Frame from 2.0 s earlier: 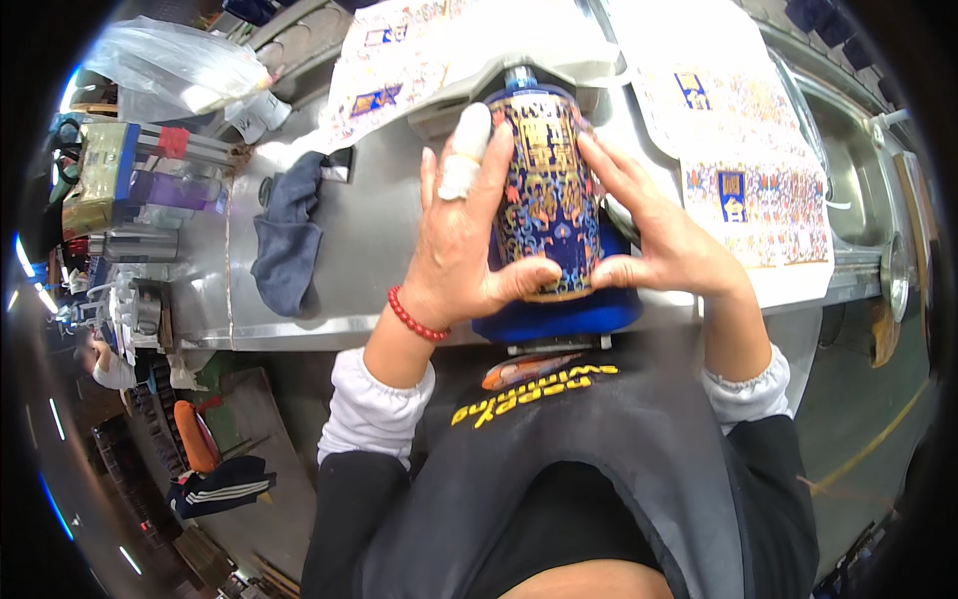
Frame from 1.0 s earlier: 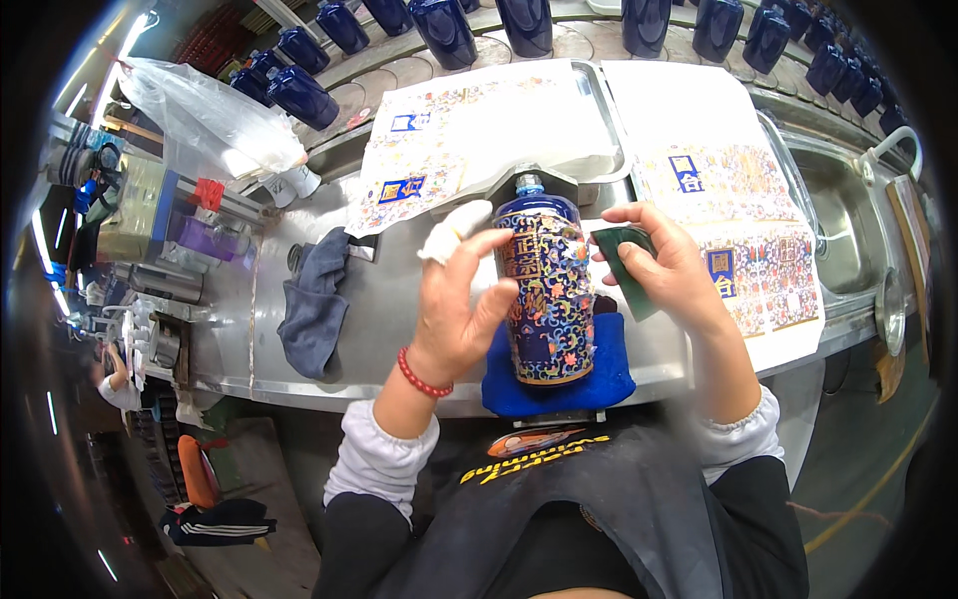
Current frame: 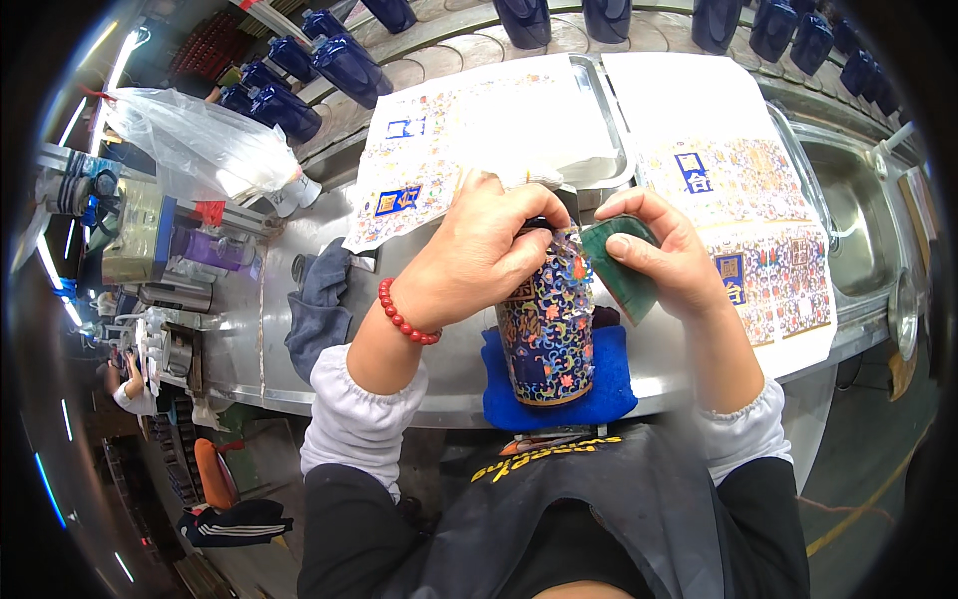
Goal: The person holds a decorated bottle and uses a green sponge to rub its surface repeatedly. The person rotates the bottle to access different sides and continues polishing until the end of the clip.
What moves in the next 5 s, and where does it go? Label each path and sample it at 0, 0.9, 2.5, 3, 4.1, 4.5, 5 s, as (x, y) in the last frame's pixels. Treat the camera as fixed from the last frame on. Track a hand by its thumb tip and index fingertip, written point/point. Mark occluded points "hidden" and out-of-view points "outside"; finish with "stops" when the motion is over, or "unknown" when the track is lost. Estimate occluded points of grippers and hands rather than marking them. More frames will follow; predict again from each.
flat green sponge scraper: (621, 265) (603, 228) hidden hidden hidden hidden hidden
left hand: (540, 237)/(556, 224) (554, 317)/(503, 232) (558, 315)/(513, 224) (603, 338)/(575, 227) (557, 421)/(510, 289) (570, 344)/(526, 226) (518, 358)/(488, 251)
right hand: (609, 247)/(599, 217) (568, 227)/(575, 222) (557, 277)/(547, 216) (582, 273)/(582, 212) (581, 276)/(577, 212) (595, 282)/(599, 219) (577, 301)/(581, 234)

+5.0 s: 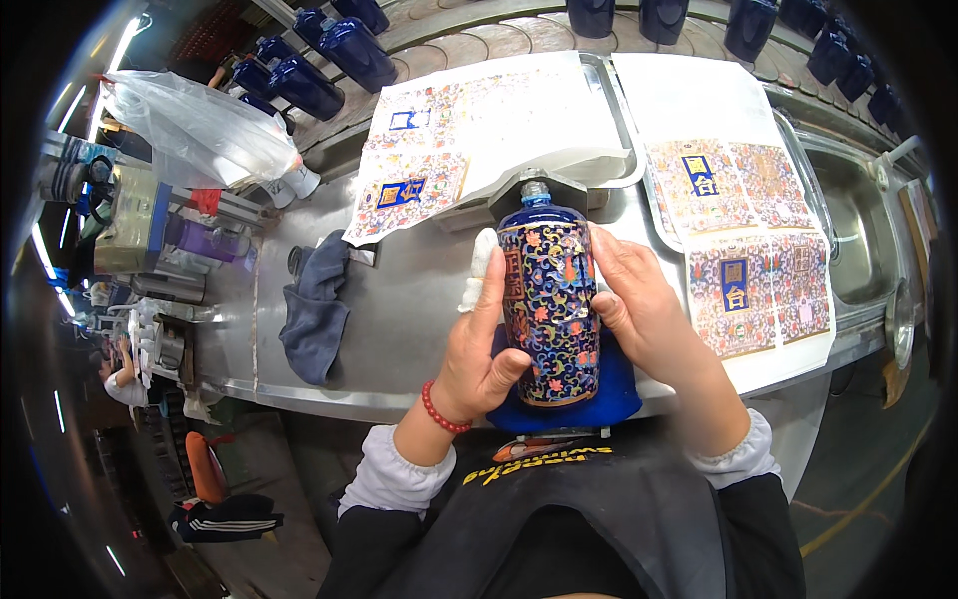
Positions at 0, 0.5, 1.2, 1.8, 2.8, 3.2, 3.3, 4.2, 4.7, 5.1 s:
left hand: (527, 359)/(495, 247) (565, 319)/(537, 223) (573, 316)/(541, 216) (573, 315)/(543, 219) (585, 330)/(559, 235) (585, 327)/(558, 233) (584, 324)/(555, 232) (599, 338)/(549, 215) (608, 387)/(560, 251) (604, 397)/(554, 283)
right hand: (585, 302)/(591, 234) (584, 306)/(591, 236) (581, 310)/(591, 235) (584, 310)/(594, 235) (626, 232)/(616, 206) (642, 262)/(607, 216) (644, 264)/(609, 214) (640, 271)/(611, 225) (641, 282)/(616, 231) (603, 329)/(599, 269)

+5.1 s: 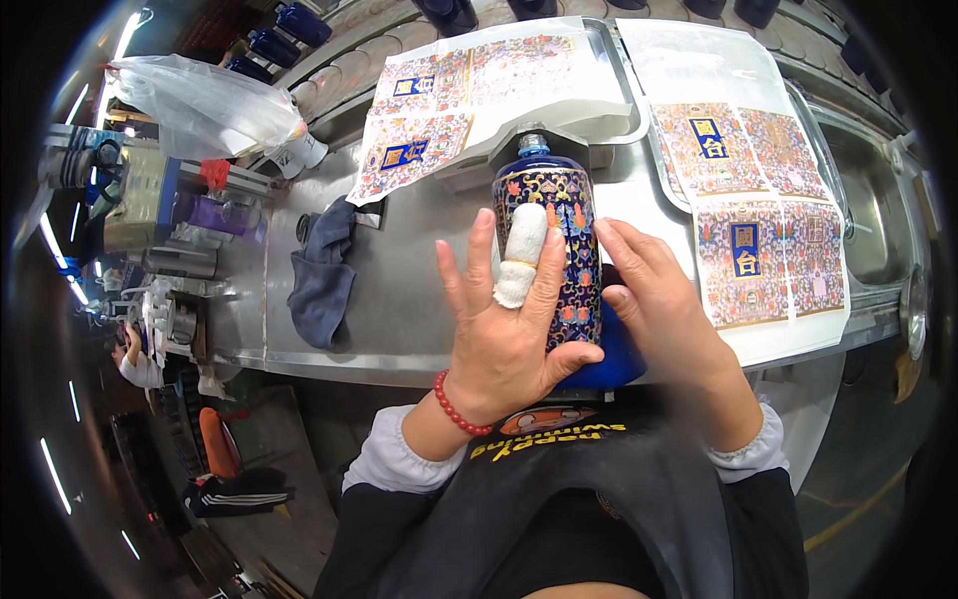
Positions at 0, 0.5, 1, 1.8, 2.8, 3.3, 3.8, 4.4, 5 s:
flat green sponge scraper: hidden hidden hidden (643, 273) (604, 284) (641, 273) (648, 253) (585, 224) (580, 222)
left hand: (606, 355)/(553, 235) (607, 361)/(566, 253) (594, 376)/(564, 277) (576, 383)/(559, 306) (571, 373)/(564, 310) (584, 370)/(564, 290) (571, 366)/(508, 264) (541, 276)/(500, 211) (541, 274)/(500, 204)
right hand: (607, 286)/(601, 223) (595, 300)/(593, 232) (596, 301)/(595, 233) (623, 283)/(627, 228) (619, 314)/(613, 287) (639, 282)/(637, 248) (628, 251)/(622, 210) (566, 230)/(551, 205) (562, 231)/(546, 206)

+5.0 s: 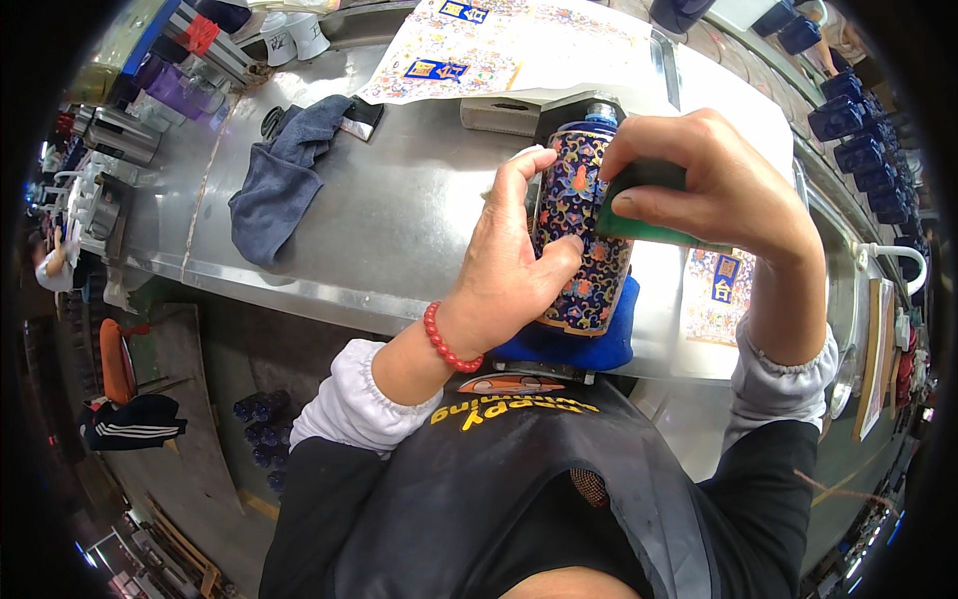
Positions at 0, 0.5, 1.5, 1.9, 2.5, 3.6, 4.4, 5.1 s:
flat green sponge scraper: (650, 204) (671, 245) (605, 283) (601, 279) (605, 280) (612, 291) (630, 286) (659, 285)
left hand: (566, 239)/(546, 155) (566, 236)/(551, 149) (560, 235)/(549, 148) (561, 237)/(549, 150) (563, 239)/(552, 150) (574, 239)/(557, 144) (572, 230)/(558, 137) (577, 231)/(560, 133)
right hand: (629, 206)/(620, 176) (671, 230)/(674, 194) (608, 329)/(593, 287) (595, 326)/(593, 283) (598, 329)/(596, 284) (621, 325)/(616, 282) (645, 316)/(641, 274) (651, 293)/(656, 257)

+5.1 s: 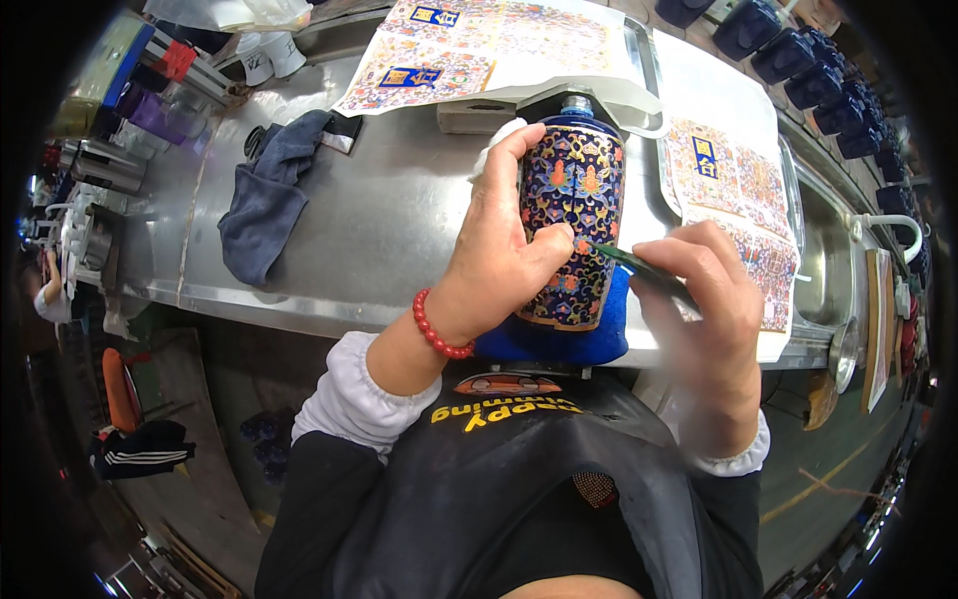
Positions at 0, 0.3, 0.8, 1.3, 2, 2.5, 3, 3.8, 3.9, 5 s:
flat green sponge scraper: (647, 274) (636, 243) (646, 242) (642, 235) (641, 234) (640, 234) (637, 235) (637, 239) (637, 239) (642, 250)
left hand: (561, 227)/(536, 130) (561, 228)/(537, 129) (560, 231)/(540, 130) (563, 230)/(542, 130) (562, 229)/(543, 128) (561, 230)/(543, 128) (563, 232)/(545, 128) (555, 231)/(544, 130) (555, 230)/(543, 130) (545, 241)/(530, 160)
right hand: (640, 283)/(640, 247) (632, 256)/(624, 217) (638, 251)/(630, 211) (636, 242)/(623, 198) (633, 247)/(620, 204) (632, 246)/(618, 205) (632, 246)/(617, 206) (633, 251)/(619, 211) (633, 251)/(619, 211) (635, 233)/(629, 210)

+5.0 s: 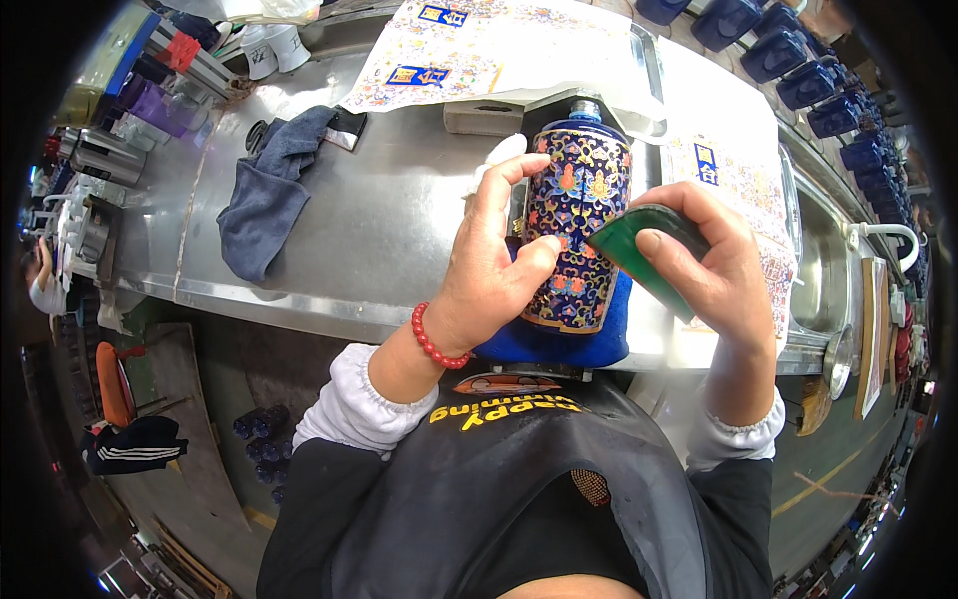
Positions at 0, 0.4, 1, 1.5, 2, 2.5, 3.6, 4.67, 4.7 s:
flat green sponge scraper: (647, 255) (645, 253) (662, 260) (653, 269) (643, 277) (638, 274) hidden hidden hidden
left hand: (550, 244)/(537, 162) (552, 245)/(539, 162) (568, 237)/(540, 140) (575, 247)/(542, 146) (547, 227)/(526, 141) (557, 247)/(531, 155) (574, 248)/(539, 150) (579, 359)/(556, 235) (579, 358)/(554, 231)
right hand: (641, 238)/(635, 215) (638, 237)/(633, 211) (661, 252)/(661, 223) (647, 278)/(629, 230) (649, 269)/(642, 221) (643, 268)/(634, 223) (651, 279)/(633, 223) (611, 300)/(593, 240) (613, 298)/(596, 237)

